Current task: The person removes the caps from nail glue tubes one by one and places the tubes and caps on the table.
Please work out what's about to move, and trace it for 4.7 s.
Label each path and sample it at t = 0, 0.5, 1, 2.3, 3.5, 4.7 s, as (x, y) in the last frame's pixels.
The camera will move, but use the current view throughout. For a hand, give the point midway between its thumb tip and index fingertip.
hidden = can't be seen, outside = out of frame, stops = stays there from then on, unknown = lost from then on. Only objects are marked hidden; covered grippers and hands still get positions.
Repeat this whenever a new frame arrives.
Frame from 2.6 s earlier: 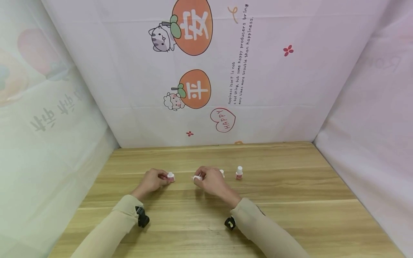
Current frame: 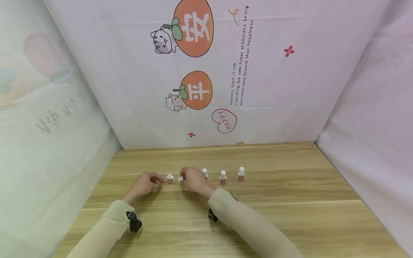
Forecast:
left hand: (165, 183) (165, 185) (166, 186) (171, 188) (178, 191) (183, 193)
right hand: (185, 180) (184, 181) (185, 180) (192, 183) (197, 188) (205, 185)

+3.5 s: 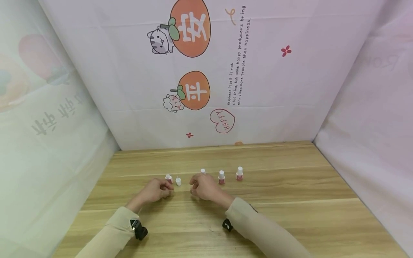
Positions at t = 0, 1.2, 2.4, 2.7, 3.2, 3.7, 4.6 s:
pink nail glue bottle with white cap: (203, 172) (203, 172) (203, 176) (202, 176) (201, 178) (199, 181) (196, 185)
left hand: (176, 191) (181, 193) (185, 193) (186, 193) (187, 192) (191, 192) (197, 191)
right hand: (195, 188) (203, 185) (207, 172) (206, 174) (205, 177) (203, 179) (200, 183)

